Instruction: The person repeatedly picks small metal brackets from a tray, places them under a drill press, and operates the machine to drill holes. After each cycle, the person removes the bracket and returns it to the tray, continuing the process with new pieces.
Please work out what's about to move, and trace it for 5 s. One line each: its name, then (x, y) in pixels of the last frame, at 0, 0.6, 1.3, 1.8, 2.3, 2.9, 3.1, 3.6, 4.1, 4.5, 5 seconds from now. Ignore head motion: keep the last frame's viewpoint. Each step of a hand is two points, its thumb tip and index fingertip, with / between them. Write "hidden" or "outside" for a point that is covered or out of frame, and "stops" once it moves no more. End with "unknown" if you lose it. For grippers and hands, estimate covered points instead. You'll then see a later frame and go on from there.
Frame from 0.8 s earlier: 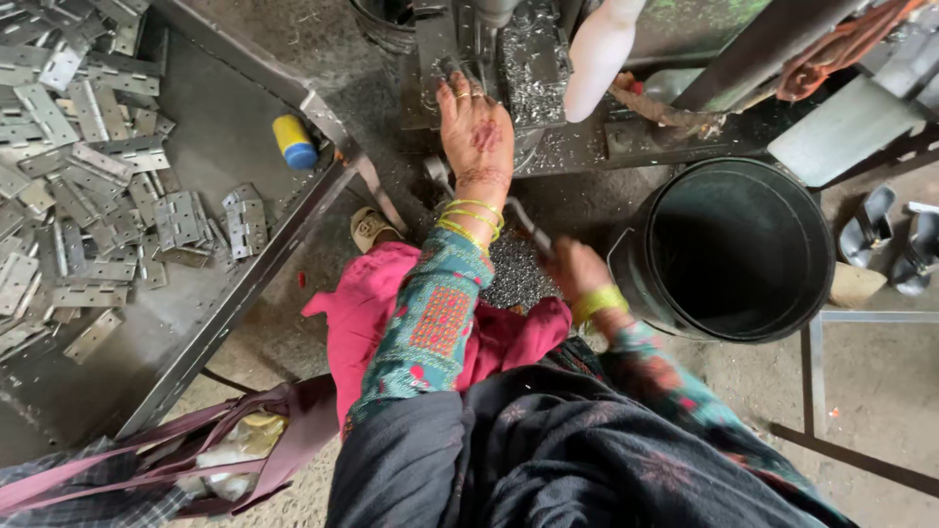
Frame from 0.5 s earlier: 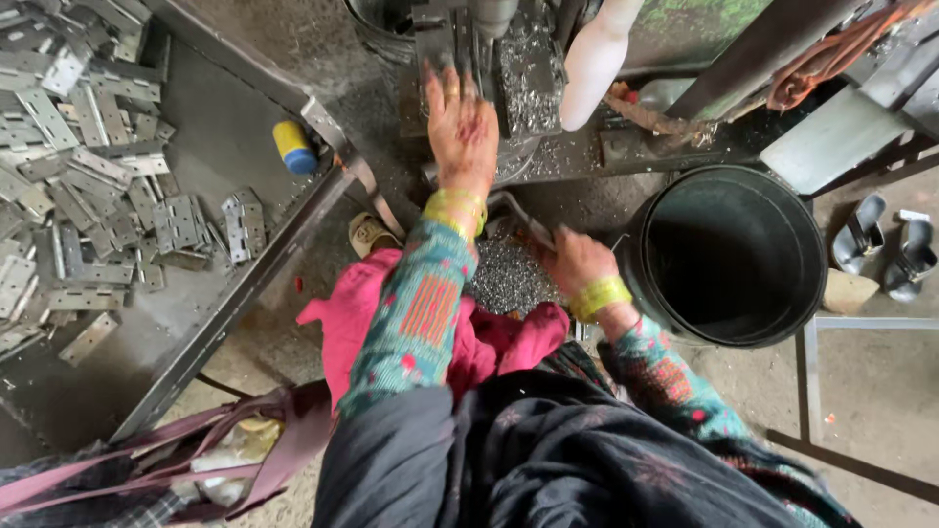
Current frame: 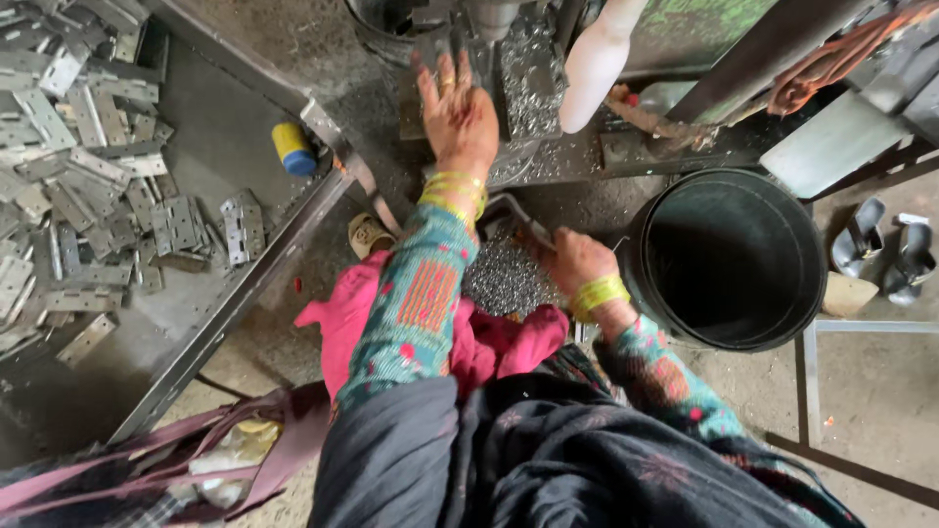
bent metal drill press lever: (524, 217) (525, 235) (522, 231) (526, 197) (530, 199) (524, 204) (523, 211) (526, 224) (526, 227) (526, 219) (533, 210)
small metal hinge bracket: (461, 47) (453, 34) (442, 23) hidden hidden hidden hidden hidden hidden hidden hidden
left hand: (473, 95)/(465, 73) (465, 83)/(458, 70) (466, 81)/(456, 76) (478, 152)/(475, 116) (496, 132)/(491, 127) (462, 117)/(452, 85) (480, 104)/(470, 85) (476, 107)/(468, 86) (473, 97)/(460, 63) (474, 83)/(464, 67) (471, 140)/(463, 109)
right hand: (539, 261)/(560, 255) (532, 268)/(553, 262) (536, 270)/(552, 258) (541, 209)/(561, 181) (542, 207)/(560, 177) (537, 230)/(553, 199) (540, 251)/(556, 232) (540, 261)/(558, 254) (543, 262)/(560, 254) (546, 256)/(561, 249) (549, 238)/(563, 221)

